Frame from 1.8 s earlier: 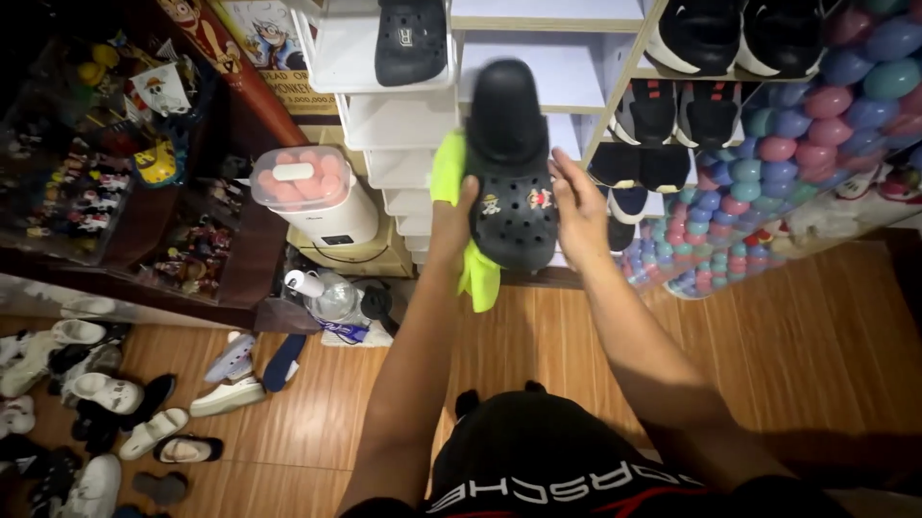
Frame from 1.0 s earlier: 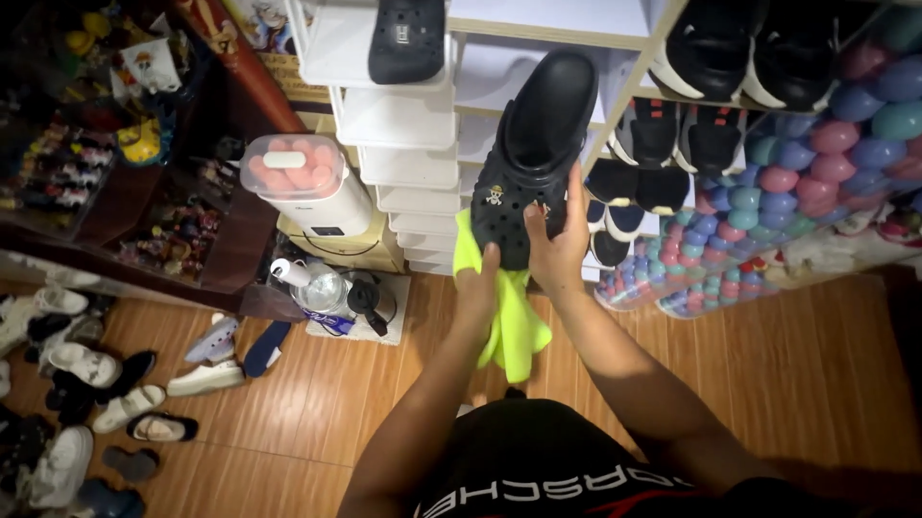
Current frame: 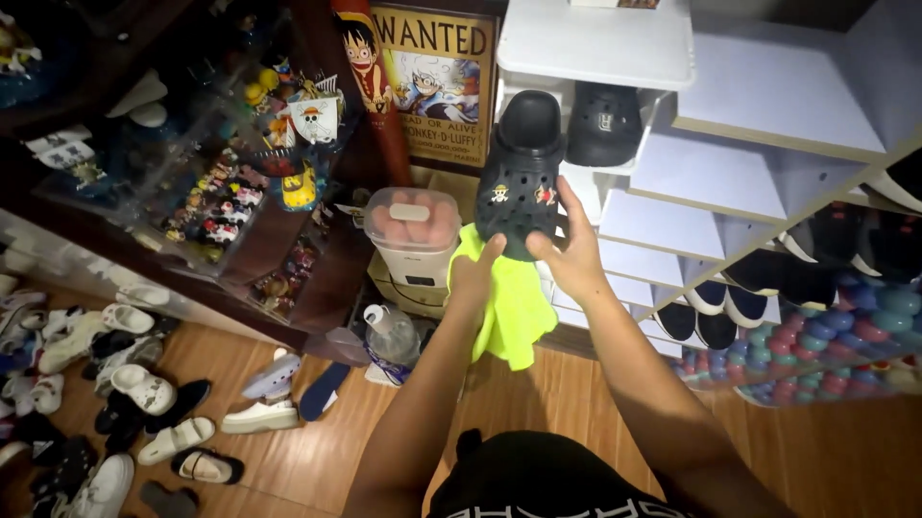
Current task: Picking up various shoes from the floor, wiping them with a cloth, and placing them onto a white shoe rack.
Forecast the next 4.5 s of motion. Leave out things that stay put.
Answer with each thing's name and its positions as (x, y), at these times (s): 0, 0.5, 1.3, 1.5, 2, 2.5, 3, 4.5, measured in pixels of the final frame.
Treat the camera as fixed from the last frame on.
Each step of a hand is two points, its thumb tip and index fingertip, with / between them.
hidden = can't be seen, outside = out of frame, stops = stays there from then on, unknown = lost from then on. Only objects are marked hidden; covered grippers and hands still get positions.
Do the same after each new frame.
black clog with colorful charms: (521, 180) (514, 140) (528, 110) (528, 110) (528, 110) (528, 110) (528, 110) (542, 125)
neon yellow cloth: (507, 302) (492, 259) (473, 200) (473, 183) (474, 169) (479, 172) (481, 179) (470, 146)
left hand: (500, 239)/(504, 245) (487, 201)/(498, 208) (514, 198)/(503, 189) (531, 182)/(517, 164) (530, 159)/(507, 160) (541, 162)/(514, 154) (536, 171)/(512, 171) (544, 168)/(510, 134)
right hand: (529, 238)/(562, 182) (516, 200)/(533, 162) (529, 164)/(560, 128) (539, 171)/(573, 124) (575, 163)/(584, 123) (577, 32)/outside outside outside

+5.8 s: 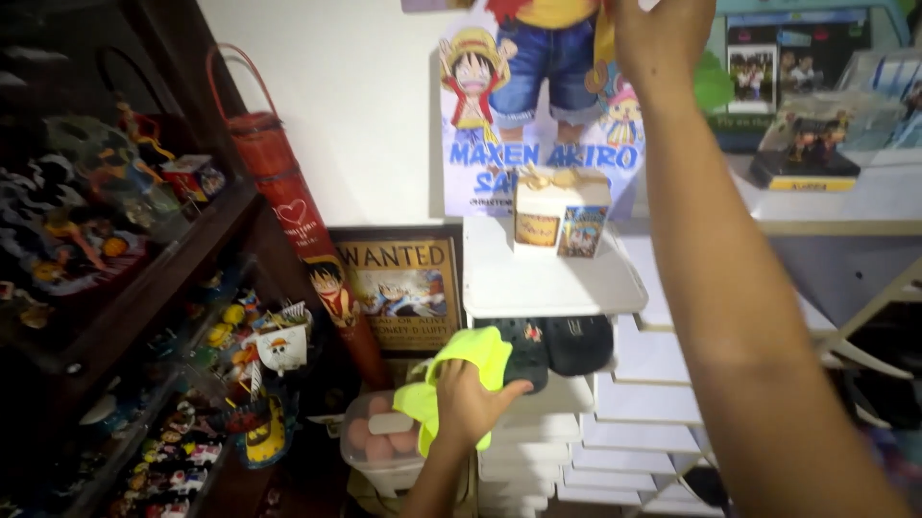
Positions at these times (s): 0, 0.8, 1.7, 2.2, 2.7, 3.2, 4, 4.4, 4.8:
black clog with silver H badge: (579, 344) (575, 345) (575, 352) (587, 361) stops
neon yellow cloth: (454, 374) (444, 388) (444, 385) (437, 424) (440, 493) (457, 507) (609, 511) (779, 300) (735, 287)
cartoon character standee: (545, 94) (498, 199) (498, 199) (498, 199) (498, 199) (498, 199) hidden hidden hidden
small white gift box with gold ribbon: (559, 214) (559, 214) (559, 214) (559, 214) (559, 214) (583, 255) (568, 264) stops
left hand: (527, 387)/(488, 348) (514, 404)/(502, 379) (513, 400)/(496, 372) (508, 430)/(484, 393) (510, 488)/(478, 453) (524, 495)/(490, 464) (615, 478)/(593, 445) (739, 495)/(701, 428) outside/(577, 499)
right hand: outside (585, 389)/(570, 353) (577, 401)/(570, 353) (584, 386)/(612, 349) (600, 267)/(618, 235) (604, 250)/(614, 220) outside/(653, 440) (814, 300)/(795, 279) (807, 344)/(843, 319)

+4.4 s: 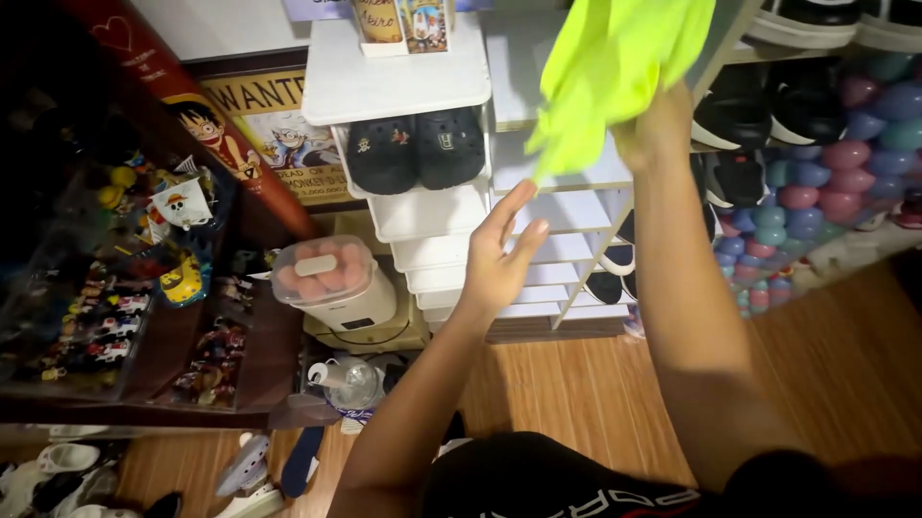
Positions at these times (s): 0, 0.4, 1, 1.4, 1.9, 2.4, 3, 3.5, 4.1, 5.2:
neon yellow cloth: (617, 65) (583, 58) hidden hidden hidden hidden hidden hidden hidden hidden
left hand: (543, 226)/(526, 183) (447, 291)/(441, 268) outside outside outside outside outside outside outside outside
right hand: (638, 53)/(631, 38) (632, 104)/(673, 83) (275, 400)/(275, 410) outside outside outside outside outside outside outside

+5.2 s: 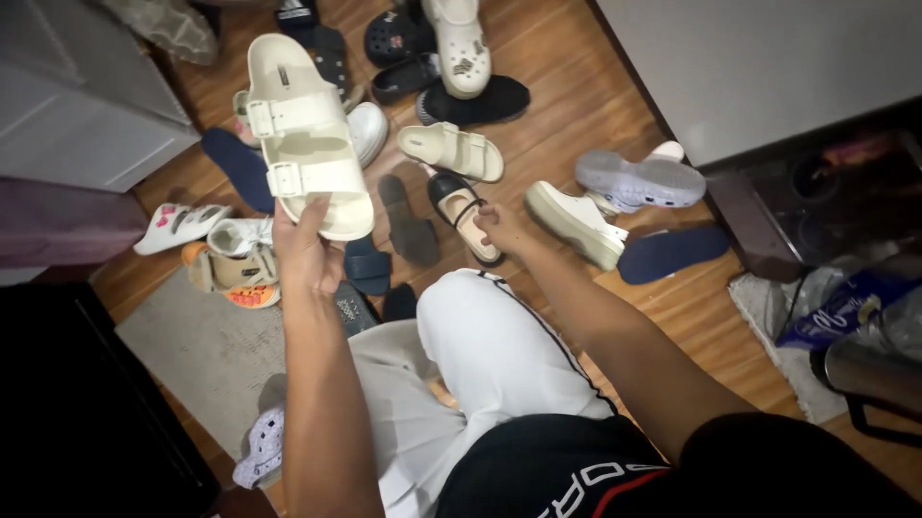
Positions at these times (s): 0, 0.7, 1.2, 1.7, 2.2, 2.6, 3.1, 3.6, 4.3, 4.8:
cream two-strap sandal: (305, 137) (281, 117) (283, 109) (358, 122) (413, 146) (435, 157) (575, 212) (789, 444) outside outside
cream two-strap sandal: (451, 150) (451, 150) (451, 150) (470, 146) (488, 187) (588, 172) hidden hidden hidden hidden
lavender clog with charms: (640, 180) (640, 180) (625, 106) (627, 235) stops
left hand: (323, 200)/(303, 173) (321, 189)/(296, 153) (314, 190)/(285, 153) (353, 190)/(333, 154) (402, 203)/(388, 170) (464, 236)/(424, 196) (710, 428)/(675, 351) outside outside outside
right hand: (474, 218)/(478, 212) (658, 182)/(681, 197) (584, 131)/(576, 139) (500, 170)/(513, 169) (502, 211)/(505, 221) (575, 206)/(553, 204) (901, 464)/(860, 378) outside outside outside

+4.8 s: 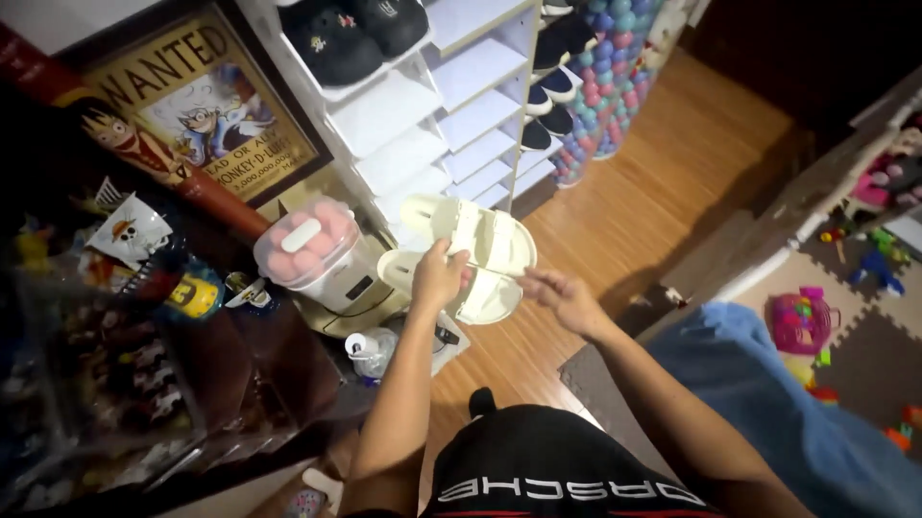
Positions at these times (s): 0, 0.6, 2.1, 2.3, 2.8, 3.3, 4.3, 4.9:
neon yellow cloth: hidden outside (521, 83) (530, 84) (580, 101) (591, 77) (520, 110) (563, 60)
cream two-strap sandal: (458, 286) (474, 177) (533, 82) (533, 73) (568, 101) (543, 67) (543, 97) (566, 47)
cream two-strap sandal: (473, 233) outside outside stops
left hand: (467, 260)/(462, 253) (484, 138)/(464, 149) (528, 62)/(514, 38) (525, 55)/(521, 40) (528, 47)/(526, 44) (513, 53)/(514, 43) (517, 99)/(510, 97) (574, 60)/(547, 46)
right hand: (535, 288)/(528, 273) outside (521, 8)/(510, 31) (538, 34)/(529, 52) (526, 59)/(510, 53) (585, 49)/(574, 57) (558, 82)/(540, 79) (566, 67)/(548, 63)

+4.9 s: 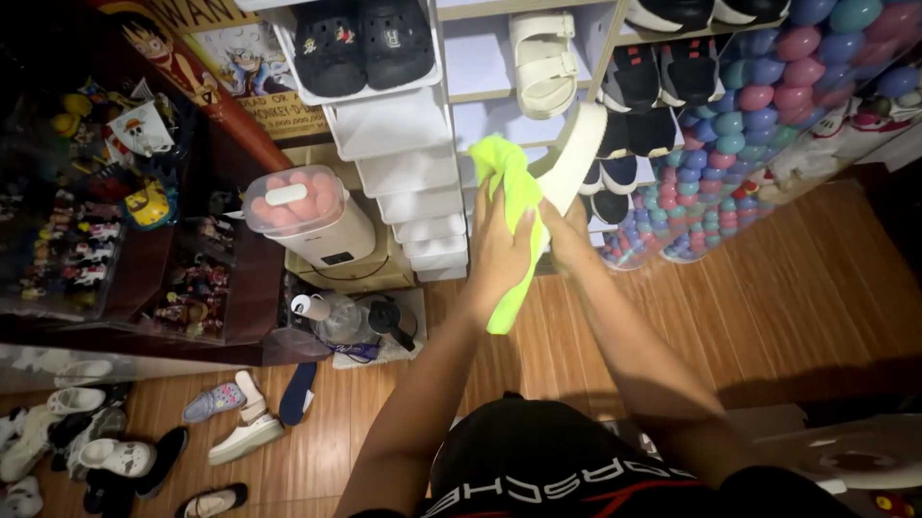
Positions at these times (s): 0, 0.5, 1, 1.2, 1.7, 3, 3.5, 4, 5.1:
neon yellow cloth: (511, 209) (498, 221) (499, 229) (511, 216) (504, 234) (495, 199) (453, 224) (501, 228) (504, 235)
cream two-strap sandal: (562, 180) (566, 210) (563, 212) (564, 196) (554, 158) (543, 237) (541, 222) (563, 217) (538, 170)
left hand: (526, 212)/(509, 181) (489, 169)/(505, 177) (492, 177)/(509, 186) (517, 198)/(524, 203) (526, 227)/(518, 212) (493, 167)/(507, 166) (523, 192)/(524, 195) (495, 209)/(510, 203) (511, 223)/(521, 217)
right hand: (542, 204)/(540, 183) (588, 199)/(538, 193) (610, 187)/(552, 172) (593, 174)/(558, 161) (552, 161)/(549, 151) (545, 245)/(529, 223) (547, 214)/(528, 208) (563, 213)/(532, 194) (568, 143)/(528, 140)

